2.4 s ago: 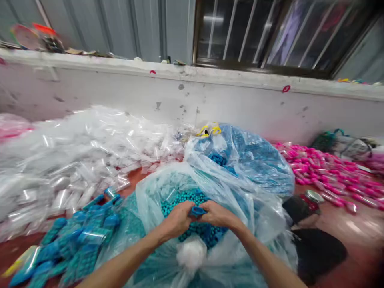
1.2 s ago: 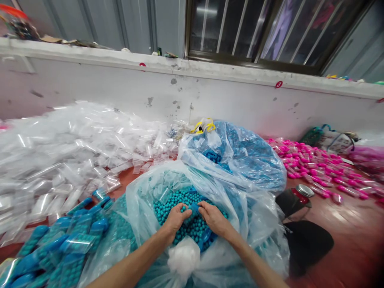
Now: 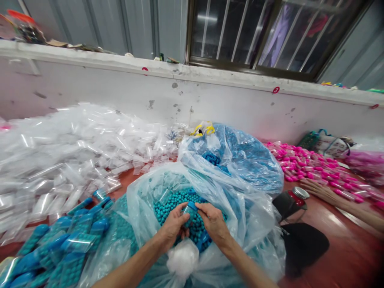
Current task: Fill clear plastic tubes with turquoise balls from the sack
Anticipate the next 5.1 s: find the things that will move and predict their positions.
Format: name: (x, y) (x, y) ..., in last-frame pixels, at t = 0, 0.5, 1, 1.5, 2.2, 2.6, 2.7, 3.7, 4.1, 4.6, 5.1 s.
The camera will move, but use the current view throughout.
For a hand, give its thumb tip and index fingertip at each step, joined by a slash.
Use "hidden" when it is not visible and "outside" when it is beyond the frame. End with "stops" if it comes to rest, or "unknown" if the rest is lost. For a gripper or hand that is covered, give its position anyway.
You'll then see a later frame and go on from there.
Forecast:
clear plastic tube: hidden hidden hidden hidden hidden hidden hidden (177, 204) (191, 217) (190, 215) (194, 215)
right hand: (200, 211)/(192, 205) (199, 213)/(194, 210) (195, 212)/(195, 208) (187, 225)/(188, 203) (179, 232)/(184, 204) (204, 210)/(199, 207) (206, 210)/(202, 212) (212, 215)/(207, 209) (209, 214)/(203, 212) (204, 212)/(203, 208) (210, 213)/(206, 214)

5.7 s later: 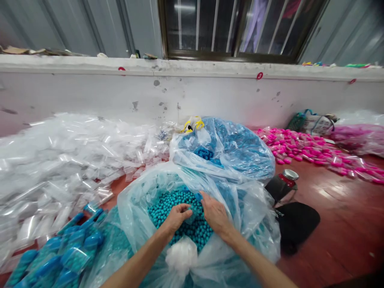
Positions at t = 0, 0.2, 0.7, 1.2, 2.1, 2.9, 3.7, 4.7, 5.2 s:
clear plastic tube: (188, 214) (187, 215) (185, 217) (182, 218) (184, 221) hidden hidden hidden hidden
blue tube cap: (199, 197) (192, 206) (188, 208) (185, 209) (183, 210) hidden hidden hidden hidden
translucent sack of turquoise balls: (182, 227) (182, 227) (182, 227) (182, 227) (182, 227) (182, 227) (182, 227) (187, 217) (196, 208)
right hand: (203, 202)/(197, 195) (197, 204)/(193, 207) (194, 209)/(188, 214) (193, 207)/(190, 198) (179, 235)/(181, 208) (183, 229)/(179, 220) (200, 201)/(195, 202) (254, 214)/(255, 214) (255, 200)/(257, 200)

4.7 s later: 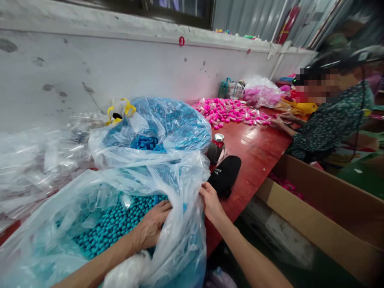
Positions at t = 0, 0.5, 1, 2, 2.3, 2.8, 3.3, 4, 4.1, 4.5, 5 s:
clear plastic tube: hidden hidden hidden hidden (111, 233) (133, 226) (138, 215) (121, 226) (121, 226) (122, 231) (123, 232)
blue tube cap: hidden hidden hidden hidden hidden hidden hidden (135, 208) (132, 210) (126, 218) (127, 219)
translucent sack of turquoise balls: (123, 236) (124, 222) (130, 232) (109, 256) stops
right hand: (196, 188)/(198, 186) (193, 176)/(195, 175) (214, 187)/(215, 190) (134, 214)/(132, 215) (130, 213)/(138, 211) (150, 209)/(146, 207) (154, 202)/(150, 199) (134, 211)/(128, 207) (132, 210)/(127, 207) (127, 216)/(122, 222) (128, 217)/(122, 224)

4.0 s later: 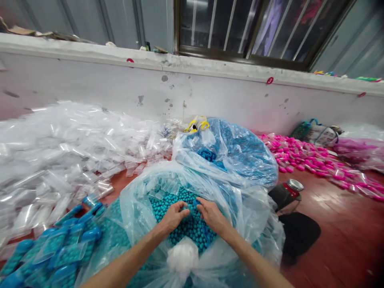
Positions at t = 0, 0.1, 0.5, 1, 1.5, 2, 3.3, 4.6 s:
clear plastic tube: (185, 210) (185, 211) (186, 215) (186, 216) (184, 219) (182, 218) hidden hidden
blue tube cap: (197, 204) (195, 203) (190, 207) (190, 209) (189, 211) (186, 210) hidden hidden
left hand: (192, 212)/(188, 210) (193, 210)/(189, 210) (193, 212)/(189, 202) (194, 213)/(188, 202) (193, 213)/(188, 205) (189, 211)/(186, 206) (109, 211)/(120, 200) (174, 198)/(175, 200)
right hand: (197, 206)/(191, 199) (196, 203)/(191, 199) (193, 206)/(185, 209) (192, 207)/(184, 209) (193, 213)/(184, 215) (192, 210)/(188, 202) (202, 210)/(196, 209) (201, 225)/(199, 221)

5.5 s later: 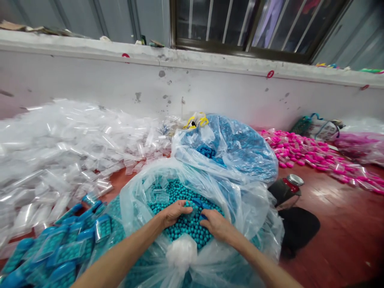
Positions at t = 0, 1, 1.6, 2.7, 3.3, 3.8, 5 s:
clear plastic tube: (182, 210) (186, 215) (186, 216) (184, 221) (186, 218) (186, 224) hidden
blue tube cap: (203, 217) (192, 205) (191, 207) (188, 213) (187, 208) (184, 210) hidden
left hand: (195, 211)/(194, 213) (194, 213)/(191, 200) (191, 213)/(191, 203) (191, 215)/(189, 210) (193, 211)/(192, 203) (190, 212)/(189, 211) (175, 213)/(176, 212)
right hand: (202, 218)/(200, 217) (196, 206)/(190, 213) (198, 210)/(190, 212) (194, 218)/(190, 218) (181, 240)/(186, 202) (176, 237)/(182, 203) (210, 205)/(206, 206)

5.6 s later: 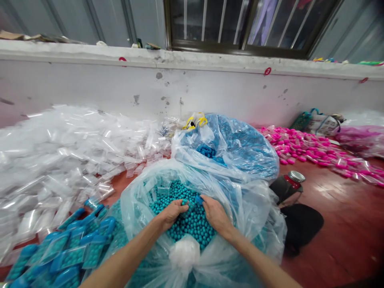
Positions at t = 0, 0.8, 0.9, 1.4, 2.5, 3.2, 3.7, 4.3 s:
clear plastic tube: (183, 207) (186, 212) (186, 214) (183, 217) (172, 218) hidden hidden hidden
blue tube cap: (199, 200) (190, 204) (190, 206) (187, 209) (175, 209) hidden hidden hidden
left hand: (193, 207)/(190, 210) (192, 207)/(189, 198) (192, 207)/(190, 200) (190, 210)/(189, 204) (177, 210)/(177, 205) (129, 200)/(123, 188) (116, 203)/(123, 199) (172, 187)/(176, 186)
right hand: (204, 202)/(199, 196) (196, 205)/(193, 216) (196, 208)/(193, 218) (196, 204)/(193, 196) (177, 239)/(181, 200) (165, 207)/(158, 210) (161, 208)/(159, 207) (199, 182)/(196, 171)

